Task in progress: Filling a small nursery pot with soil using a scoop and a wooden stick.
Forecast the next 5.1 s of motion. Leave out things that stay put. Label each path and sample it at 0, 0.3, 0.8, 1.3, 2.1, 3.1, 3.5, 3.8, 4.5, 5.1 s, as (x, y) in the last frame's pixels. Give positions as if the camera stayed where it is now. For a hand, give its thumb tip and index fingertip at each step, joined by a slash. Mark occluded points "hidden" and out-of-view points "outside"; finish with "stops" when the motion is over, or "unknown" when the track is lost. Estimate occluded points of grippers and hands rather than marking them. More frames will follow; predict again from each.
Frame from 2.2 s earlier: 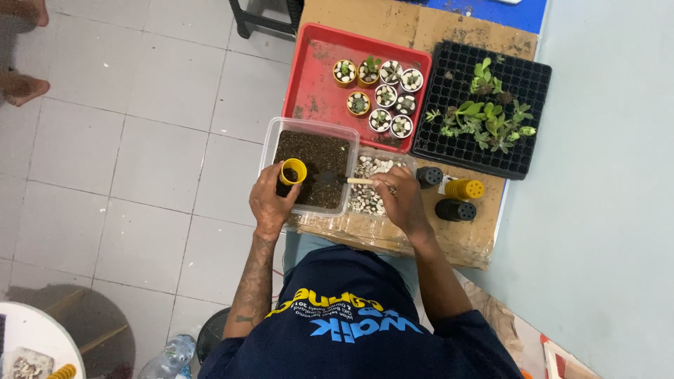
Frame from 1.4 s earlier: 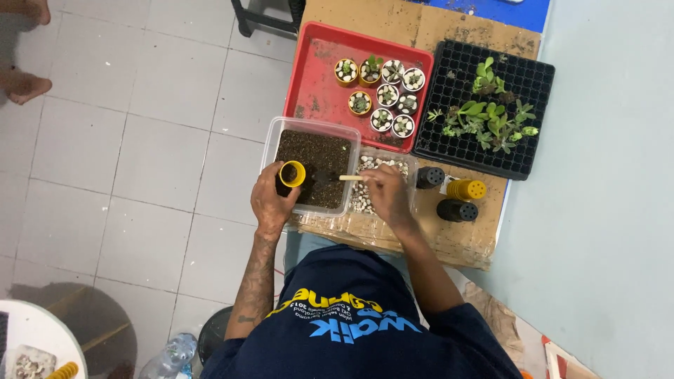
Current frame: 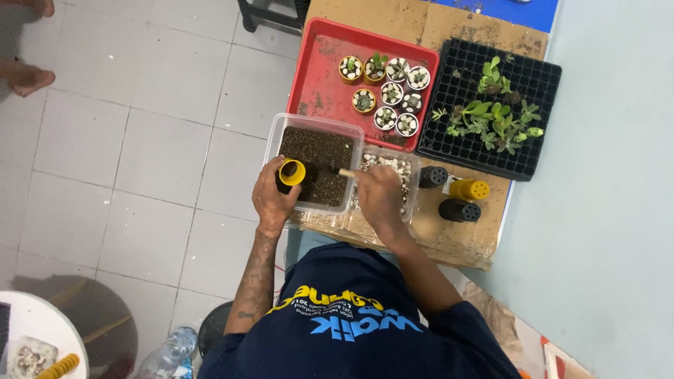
small scoop with wooden handle: (342, 172) (336, 178) (345, 164) (350, 180) (333, 183) (326, 169) (330, 169) (331, 176) (335, 161) (349, 169)
right hand: (355, 179)/(351, 178) (358, 177)/(351, 176) (364, 179)/(359, 175) (375, 177)/(367, 178) (357, 179)/(349, 181) (344, 171)/(340, 171) (359, 171)/(353, 169) (346, 176)/(341, 176) (356, 175)/(350, 171) (372, 172)/(367, 170)

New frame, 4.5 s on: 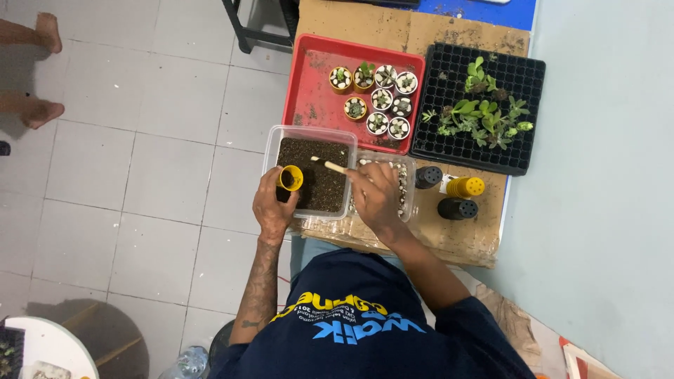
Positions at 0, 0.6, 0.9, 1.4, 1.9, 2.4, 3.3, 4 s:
small scoop with wooden handle: (330, 165) (344, 173) (329, 167) (337, 180) (342, 181) (350, 174) (354, 183) (336, 196)
right hand: (351, 177)/(345, 174) (366, 174)/(362, 173) (352, 175)/(346, 176) (358, 174)/(353, 176) (355, 183)/(352, 182) (373, 170)/(366, 171) (372, 174)/(364, 175) (354, 190)/(348, 193)

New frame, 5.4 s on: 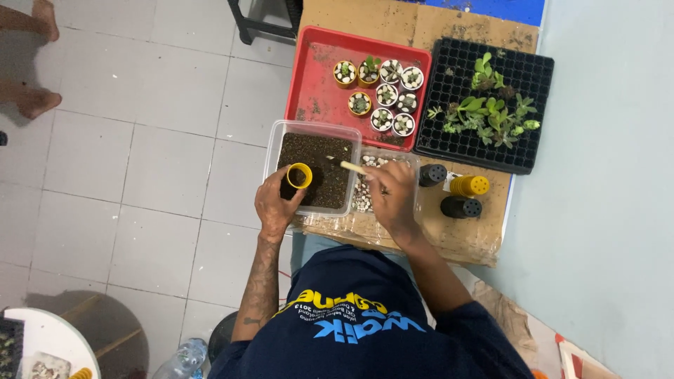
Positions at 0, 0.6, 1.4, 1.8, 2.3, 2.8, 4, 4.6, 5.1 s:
small scoop with wooden handle: (345, 165) (355, 178) (340, 188) (334, 181) (337, 192) (343, 171) (333, 197) (351, 170) (336, 182)
right hand: (370, 175)/(361, 172) (376, 175)/(370, 176) (360, 183)/(355, 186) (359, 187)/(355, 185) (356, 190)/(351, 191) (364, 183)/(357, 179) (349, 193)/(344, 194) (374, 179)/(367, 176) (350, 189)/(346, 186)

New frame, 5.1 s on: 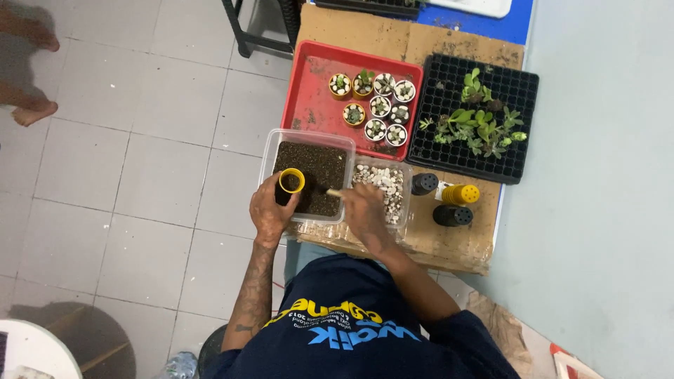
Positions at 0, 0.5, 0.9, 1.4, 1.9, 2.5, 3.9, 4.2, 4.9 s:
small scoop with wooden handle: (331, 192) (345, 180) (334, 187) (345, 186) (341, 190) (332, 209) (328, 210) (345, 193) (323, 206)
right hand: (345, 198)/(341, 195) (369, 188)/(362, 184) (351, 196)/(345, 196) (368, 191)/(362, 189) (358, 200)/(354, 195) (352, 206)/(346, 208) (352, 209)/(346, 207) (372, 195)/(365, 190) (336, 205)/(334, 202)

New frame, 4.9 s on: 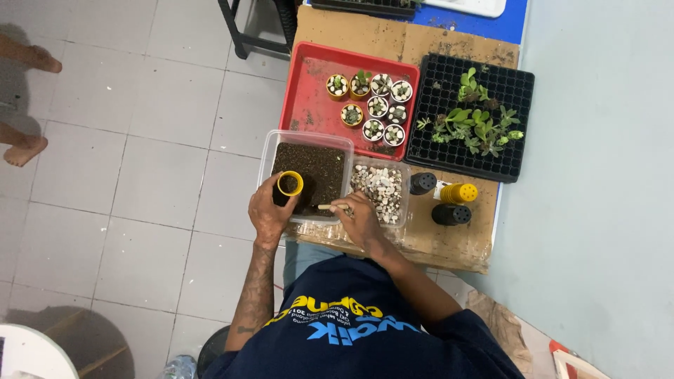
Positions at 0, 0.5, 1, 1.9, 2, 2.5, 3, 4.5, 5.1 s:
small scoop with wooden handle: (322, 206) (348, 192) (349, 172) (327, 187) (331, 180) (324, 191) (326, 185) (333, 198) (337, 183)
right hand: (334, 205)/(333, 203) (372, 183)/(370, 185) (363, 178)/(362, 174) (357, 188)/(352, 183) (356, 185)/(352, 181) (345, 192)/(340, 190) (350, 191)/(347, 187) (351, 195)/(348, 195) (352, 192)/(349, 190)

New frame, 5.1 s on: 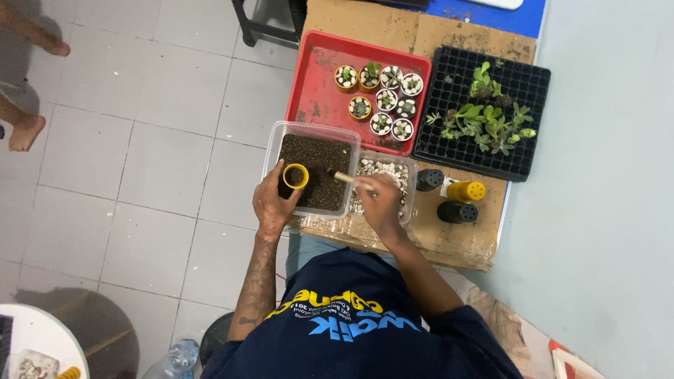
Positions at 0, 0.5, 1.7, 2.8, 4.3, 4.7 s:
small scoop with wooden handle: (340, 176) (350, 177) (339, 172) (326, 199) (342, 172) (328, 189)
right hand: (356, 185)/(353, 183) (371, 179)/(369, 178) (358, 186)/(357, 182) (342, 201)/(337, 198) (369, 181)/(364, 179) (344, 190)/(340, 189)

